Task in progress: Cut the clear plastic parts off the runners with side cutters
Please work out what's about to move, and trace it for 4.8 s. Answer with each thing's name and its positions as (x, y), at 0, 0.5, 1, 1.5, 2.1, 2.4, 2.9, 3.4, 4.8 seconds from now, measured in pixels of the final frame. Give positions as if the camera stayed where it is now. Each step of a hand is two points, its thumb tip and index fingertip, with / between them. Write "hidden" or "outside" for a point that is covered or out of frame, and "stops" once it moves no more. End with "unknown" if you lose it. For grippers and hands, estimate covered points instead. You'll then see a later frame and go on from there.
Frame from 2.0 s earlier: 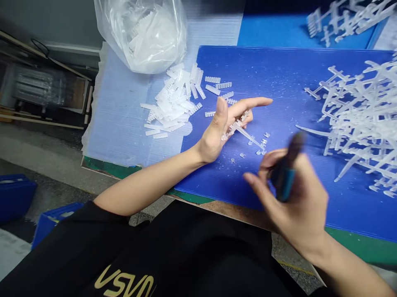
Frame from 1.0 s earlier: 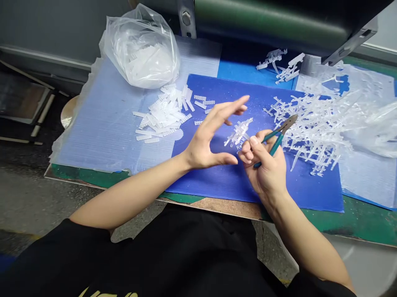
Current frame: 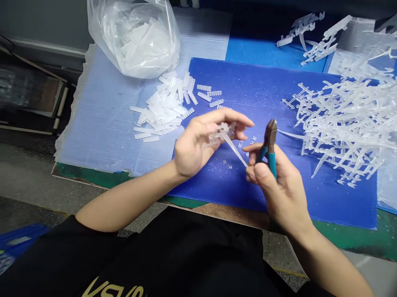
teal-handled side cutters: (270, 147) (234, 163) (236, 165) (236, 162) (241, 157) (241, 157) (241, 159) (241, 159) hidden
clear plastic runner: (223, 134) (222, 139) (227, 143) (225, 143) (229, 139) (229, 139) (230, 142) (230, 144) hidden
left hand: (218, 120)/(248, 125) (224, 125)/(252, 136) (228, 129)/(255, 143) (229, 130)/(255, 142) (235, 130)/(256, 128) (237, 125)/(255, 128) (234, 133)/(263, 132) (231, 136)/(260, 135) (236, 137)/(224, 131)
right hand: (249, 162)/(245, 154) (230, 171)/(226, 181) (231, 174)/(233, 185) (238, 165)/(244, 185) (242, 163)/(235, 177) (242, 163)/(230, 174) (240, 163)/(230, 173) (243, 161)/(247, 182) unknown

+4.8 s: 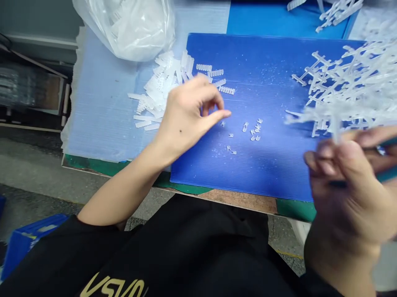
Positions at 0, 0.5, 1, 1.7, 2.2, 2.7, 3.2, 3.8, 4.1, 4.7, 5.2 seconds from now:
teal-handled side cutters: hidden hidden (310, 193) (272, 189) (272, 192) (295, 175) (275, 163) (260, 169) (255, 174) (285, 132) (368, 153)
small clear plastic clip: hidden hidden hidden (261, 176) (263, 179) (259, 172) (248, 175) (237, 177) hidden hidden hidden
left hand: (241, 117)/(228, 112) (224, 124)/(217, 128) (253, 153)/(235, 174) (262, 166)/(239, 189) (266, 169)/(241, 190) (262, 170)/(239, 193) (245, 175)/(230, 191) (237, 172)/(222, 193) (231, 181)/(219, 196) (218, 155)/(220, 142) (258, 155)/(265, 112)

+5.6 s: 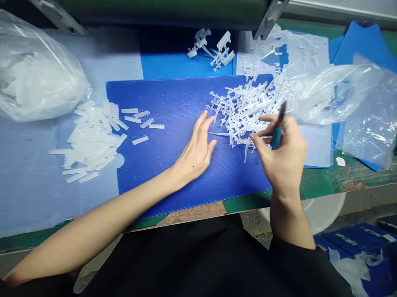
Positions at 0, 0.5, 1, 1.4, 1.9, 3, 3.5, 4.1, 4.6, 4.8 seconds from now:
teal-handled side cutters: (279, 126) (333, 113) (184, 130) (175, 146) (155, 181) (156, 192) (156, 187) (155, 182) (145, 190) (146, 187)
clear plastic runner: hidden (236, 130) (161, 179) (118, 136) (127, 162) (135, 172) (126, 173) (132, 163) (124, 163) (120, 163)
left hand: (215, 143)/(213, 118) (189, 165)/(178, 116) (172, 199)/(184, 163) (58, 116)/(138, 117) (88, 139)/(164, 147) (105, 147)/(161, 164) (95, 141)/(159, 171) (104, 133)/(156, 162) (79, 131)/(148, 161) (78, 134)/(143, 164)
right hand: (253, 135)/(261, 124) (250, 122)/(279, 126) (156, 152)/(186, 149) (172, 153)/(171, 160) (151, 191)/(156, 198) (153, 205)/(152, 208) (151, 198)/(157, 205) (154, 192)/(146, 192) (143, 217)/(139, 197) (140, 212)/(139, 198)

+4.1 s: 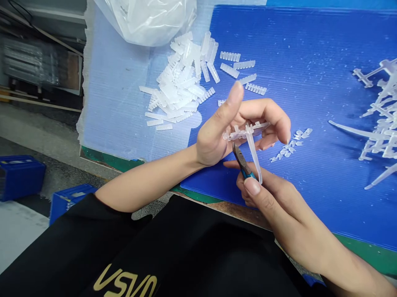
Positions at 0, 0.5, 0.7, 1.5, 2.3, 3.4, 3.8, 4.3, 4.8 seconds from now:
teal-handled side cutters: (244, 167) (229, 172) (237, 171) (232, 171) (238, 171) (288, 145) (311, 133) (312, 135) (323, 131)
clear plastic runner: (249, 133) (242, 129) (236, 127) (232, 135) (232, 136) (263, 119) (273, 113) (252, 121) (254, 122)
left hand: (242, 62)/(285, 144) (205, 50)/(285, 139) (195, 59)/(281, 143) (195, 52)/(274, 153) (208, 47)/(276, 160) (287, 139)/(386, 84) (282, 154)/(347, 96) (278, 91)/(290, 109) (289, 111)/(299, 112)
right hand: (243, 182)/(227, 175) (223, 208)/(219, 178) (226, 204)/(221, 180) (232, 217)/(218, 158) (236, 191)/(220, 172) unknown

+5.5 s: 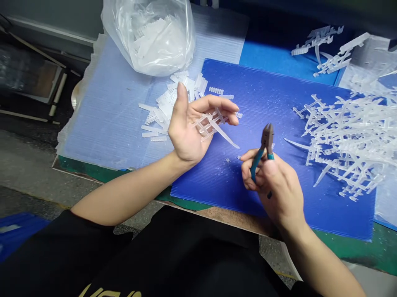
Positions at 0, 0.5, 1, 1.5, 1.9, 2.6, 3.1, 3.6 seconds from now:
teal-handled side cutters: (266, 148) (235, 163) (236, 162) (236, 165) (238, 158) (242, 157) stops
clear plastic runner: (212, 122) (224, 138) (229, 140) (230, 144) (228, 140) (228, 140) (228, 142) (227, 144)
left hand: (162, 93)/(240, 116) (173, 87)/(252, 151) (169, 89)/(257, 155) (169, 99)/(259, 162) (195, 86)/(251, 146) (229, 109)/(260, 120) (230, 117)/(265, 126) (230, 112)/(264, 132)
right hand: (257, 157)/(241, 164) (237, 168)/(228, 181) (236, 169)/(231, 183) (236, 171)/(232, 185) (241, 159)/(239, 180) (245, 160)/(241, 181) (243, 163)/(242, 185) (243, 163)/(248, 184)

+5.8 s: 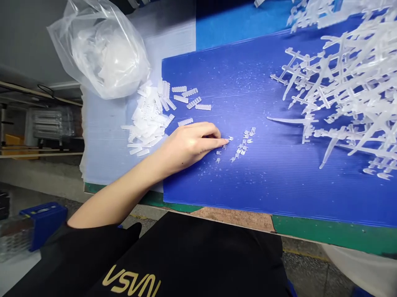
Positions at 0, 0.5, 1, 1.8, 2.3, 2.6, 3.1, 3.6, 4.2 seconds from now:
teal-handled side cutters: hidden hidden (329, 183) (284, 173) (270, 191) (270, 200) (248, 186) (241, 187) (241, 185)
small clear plastic clip: hidden hidden (220, 157) (218, 173) (212, 177) (213, 177) (207, 172) (213, 176) (211, 173)
left hand: (217, 146)/(228, 146) (223, 147)/(229, 148) (224, 161)/(219, 156) (218, 177)/(222, 174) (214, 180)/(214, 176) (216, 179)/(218, 175) (207, 170)/(206, 171) (211, 174)/(212, 174) (210, 173)/(211, 174)

